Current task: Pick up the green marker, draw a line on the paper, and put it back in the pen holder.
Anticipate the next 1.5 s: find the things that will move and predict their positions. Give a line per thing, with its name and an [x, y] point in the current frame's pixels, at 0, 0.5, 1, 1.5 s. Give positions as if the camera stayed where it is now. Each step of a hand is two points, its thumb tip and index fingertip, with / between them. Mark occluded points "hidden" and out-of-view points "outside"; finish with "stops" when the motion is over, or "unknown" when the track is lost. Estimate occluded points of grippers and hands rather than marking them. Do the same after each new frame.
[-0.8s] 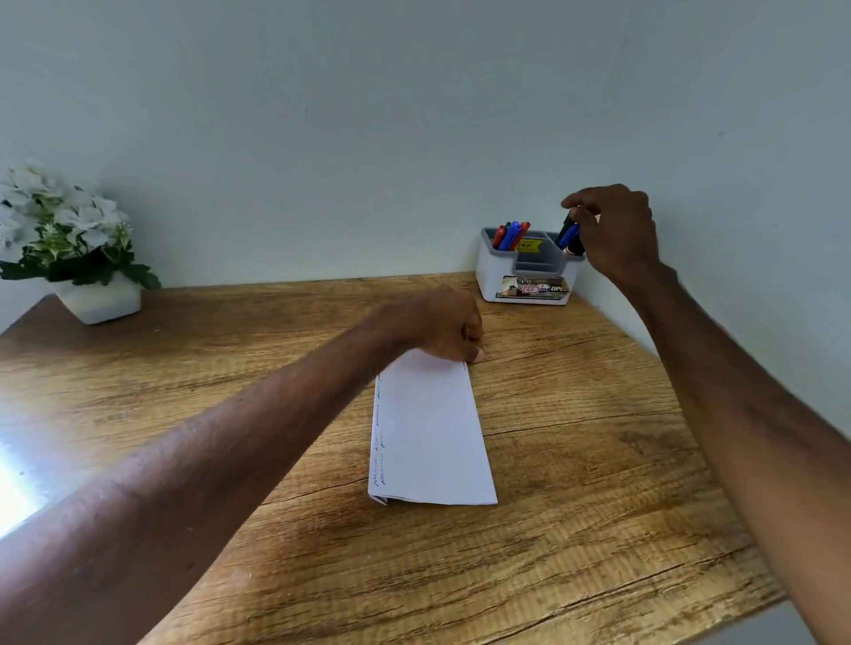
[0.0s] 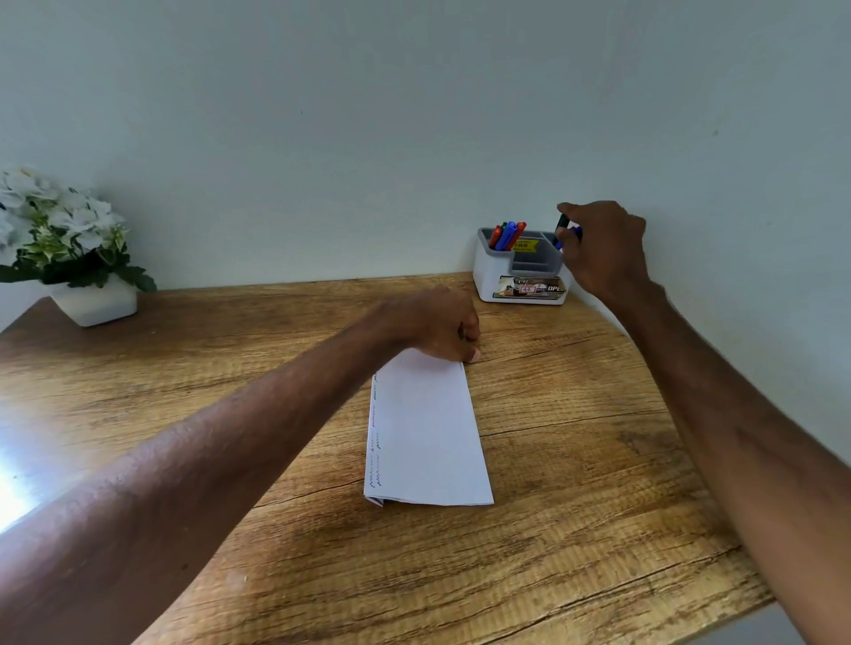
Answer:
dark marker: [562, 226] [570, 230] [579, 236] [579, 236]
left hand: [479, 351]/[475, 339] [480, 352]/[477, 340] [408, 329]/[406, 317] [399, 429]/[390, 371]
right hand: [564, 232]/[568, 206] [552, 236]/[547, 217] [462, 339]/[448, 334] [457, 368]/[441, 364]

